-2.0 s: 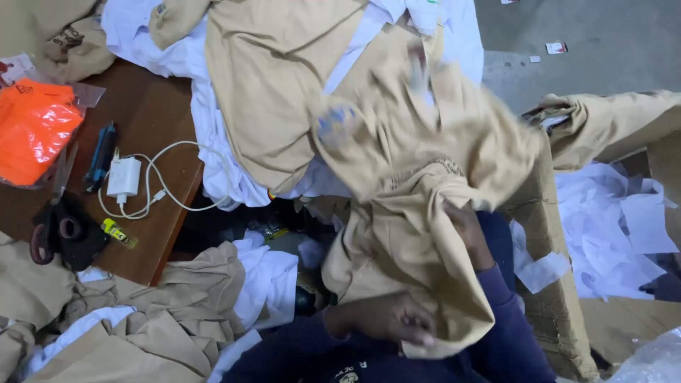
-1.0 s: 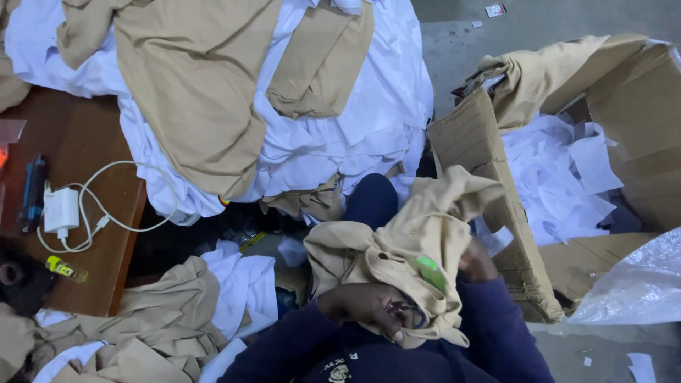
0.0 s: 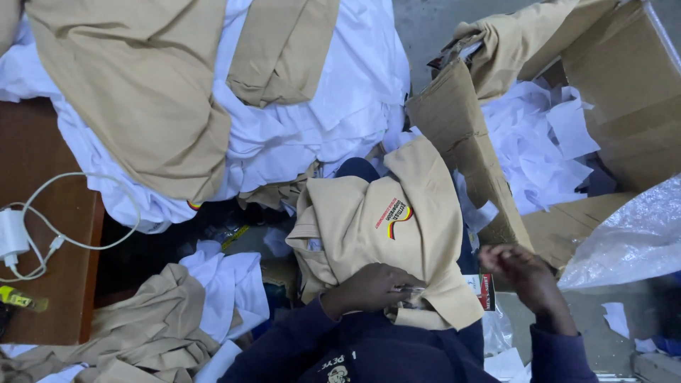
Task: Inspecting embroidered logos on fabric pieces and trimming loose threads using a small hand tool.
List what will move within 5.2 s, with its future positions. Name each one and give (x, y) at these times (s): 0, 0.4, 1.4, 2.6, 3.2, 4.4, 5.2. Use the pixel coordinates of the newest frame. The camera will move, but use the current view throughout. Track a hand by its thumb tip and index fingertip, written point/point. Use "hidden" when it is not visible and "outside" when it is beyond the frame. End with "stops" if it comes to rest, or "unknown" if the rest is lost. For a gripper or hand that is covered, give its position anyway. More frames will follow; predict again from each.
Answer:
beige embroidered polo shirt: (383, 234) (372, 238) (393, 271) (399, 233) stops
small metal thread snips: (408, 288) (406, 299) (381, 318) (400, 244) (407, 245) stops
left hand: (413, 295)/(425, 286) (415, 307)/(431, 298) (404, 331)/(392, 339) (392, 255)/(405, 233) (396, 252)/(409, 230) (394, 247)/(407, 229) (397, 251)/(409, 229)
right hand: (505, 256)/(491, 256) (407, 220)/(398, 208) (481, 279)/(446, 246) (431, 271)/(431, 246) (433, 269)/(425, 254) (432, 256)/(430, 233) (433, 258)/(431, 235)

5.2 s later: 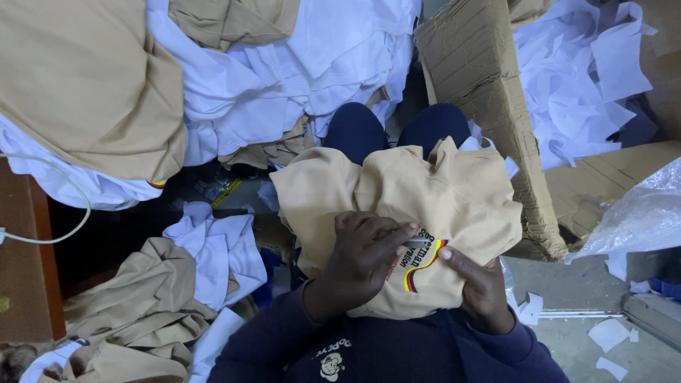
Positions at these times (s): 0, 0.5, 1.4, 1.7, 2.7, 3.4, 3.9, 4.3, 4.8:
beige embroidered polo shirt: (399, 219) (398, 217) (386, 224) stops
small metal thread snips: (415, 242) (417, 240) (400, 270) (388, 286) (391, 274) (391, 267) (393, 267) stops
left hand: (400, 247)/(415, 225) (399, 243)/(419, 228) (399, 284)/(393, 255) (387, 297)/(384, 272) (390, 287)/(385, 260) (387, 280)/(382, 261) (391, 282)/(383, 261) (390, 279)/(387, 260) (385, 277)/(387, 260)
right hand: (442, 251)/(441, 219) (439, 251)/(436, 222) (439, 255)/(420, 244) (447, 253)/(432, 241) (452, 271)/(455, 258) (458, 257)/(436, 240) (456, 254)/(425, 238) (459, 259)/(427, 234) (463, 256)/(433, 233)

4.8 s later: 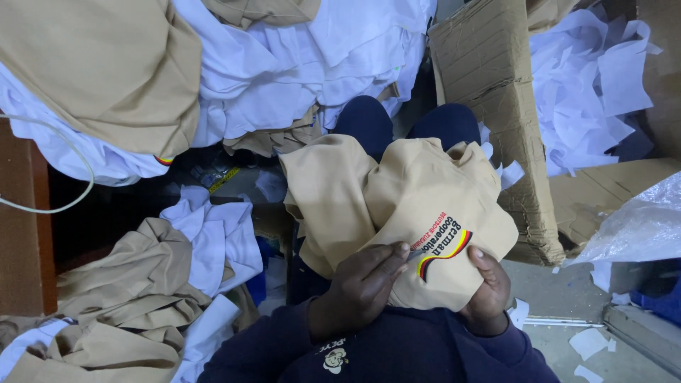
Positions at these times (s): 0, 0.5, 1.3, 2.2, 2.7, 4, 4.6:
small metal thread snips: (415, 254) (408, 241) stops
left hand: (401, 265)/(406, 248) (398, 251)/(404, 230) (401, 259)/(406, 235) (404, 251)/(404, 228) (397, 244)/(399, 231) (397, 241)/(403, 230) (399, 246)/(400, 231)
right hand: (474, 251)/(443, 228) (461, 274)/(458, 258) (464, 269)/(435, 243) (456, 278)/(465, 266) (460, 273)/(455, 263) (457, 274)/(456, 264) (456, 279)/(464, 267)

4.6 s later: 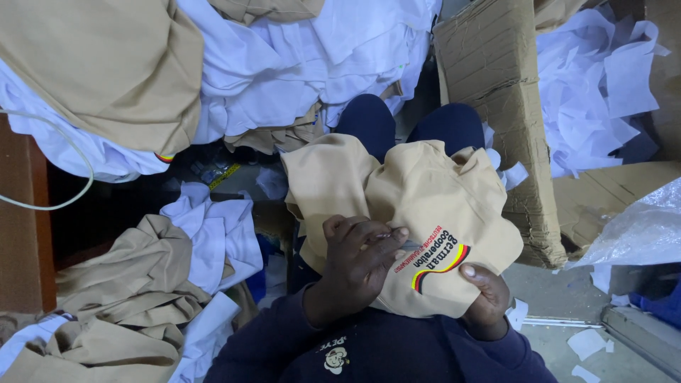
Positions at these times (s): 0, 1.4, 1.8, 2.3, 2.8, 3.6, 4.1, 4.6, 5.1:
small metal thread snips: (408, 245) (407, 243) (406, 249) (416, 252) (414, 252) (416, 255) (418, 253) (419, 251) (412, 252)
left hand: (402, 248)/(403, 234) (398, 241)/(404, 233) (405, 252)/(405, 237) (408, 262)/(413, 241) (407, 260)/(414, 239) (408, 260)/(417, 240) (409, 261)/(417, 240) (413, 252)/(419, 240) (408, 244)/(415, 241)
right hand: (458, 282)/(466, 270) (456, 282)/(467, 271) (457, 267)/(444, 229) (456, 267)/(458, 232) (456, 269)/(459, 231) (454, 266)/(456, 233) (454, 265)/(456, 232) (453, 264)/(447, 235) (452, 266)/(445, 231)

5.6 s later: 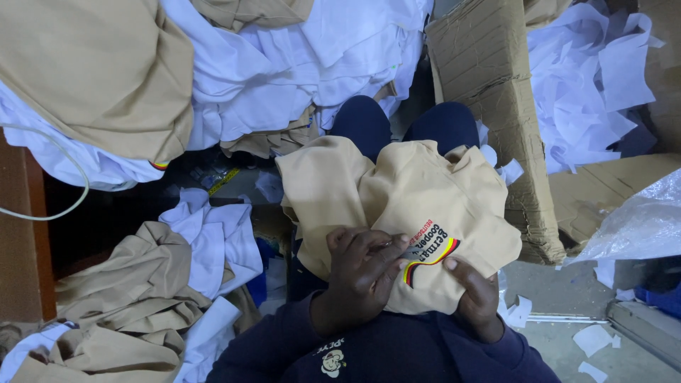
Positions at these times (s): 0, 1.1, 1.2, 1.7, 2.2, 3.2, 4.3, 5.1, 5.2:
small metal thread snips: (408, 253) (410, 251) (413, 251) (410, 248) (383, 244) (382, 222) (351, 236) (367, 226) (421, 238)
left hand: (402, 256)/(405, 238) (401, 254)/(408, 240) (404, 256)/(410, 239) (398, 248)/(405, 238) (383, 244)/(391, 231) (394, 212)/(393, 218) (350, 215)/(369, 178) (389, 237)/(367, 195) (413, 250)/(419, 211)
right hand: (448, 263)/(445, 228) (448, 262)/(438, 234) (449, 262)/(441, 234) (445, 262)/(441, 230) (438, 260)/(443, 224) (420, 264)/(406, 248) (473, 215)/(587, 180) (442, 244)/(469, 228) (465, 225)/(463, 192)

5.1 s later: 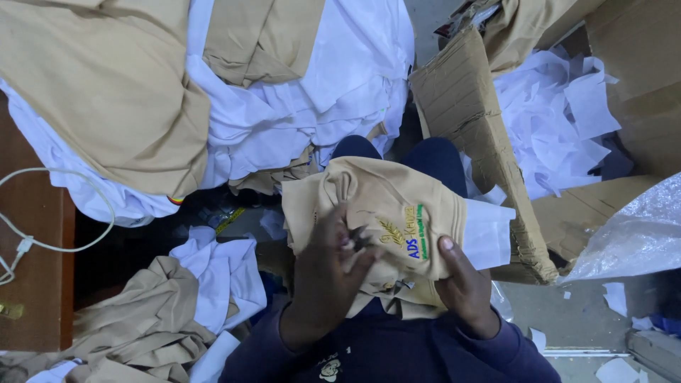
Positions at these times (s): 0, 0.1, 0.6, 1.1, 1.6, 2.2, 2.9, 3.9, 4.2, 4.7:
small metal thread snips: (358, 240) (404, 248) (408, 255) (409, 257) (405, 254) stops
left hand: (377, 249)/(356, 213) (399, 261)/(401, 225) (406, 266)/(406, 235) (406, 268)/(409, 236) (399, 259)/(402, 237) (397, 256)/(403, 237) (399, 262)/(403, 232) (398, 264)/(402, 233) (399, 264)/(403, 233) (392, 258)/(406, 236)
right hand: (431, 262)/(450, 242) (446, 240)/(443, 212) (445, 241)/(447, 215) (437, 252)/(444, 230) (428, 263)/(440, 247) (429, 264)/(438, 248) (436, 261)/(440, 249) (431, 262)/(440, 250) stops

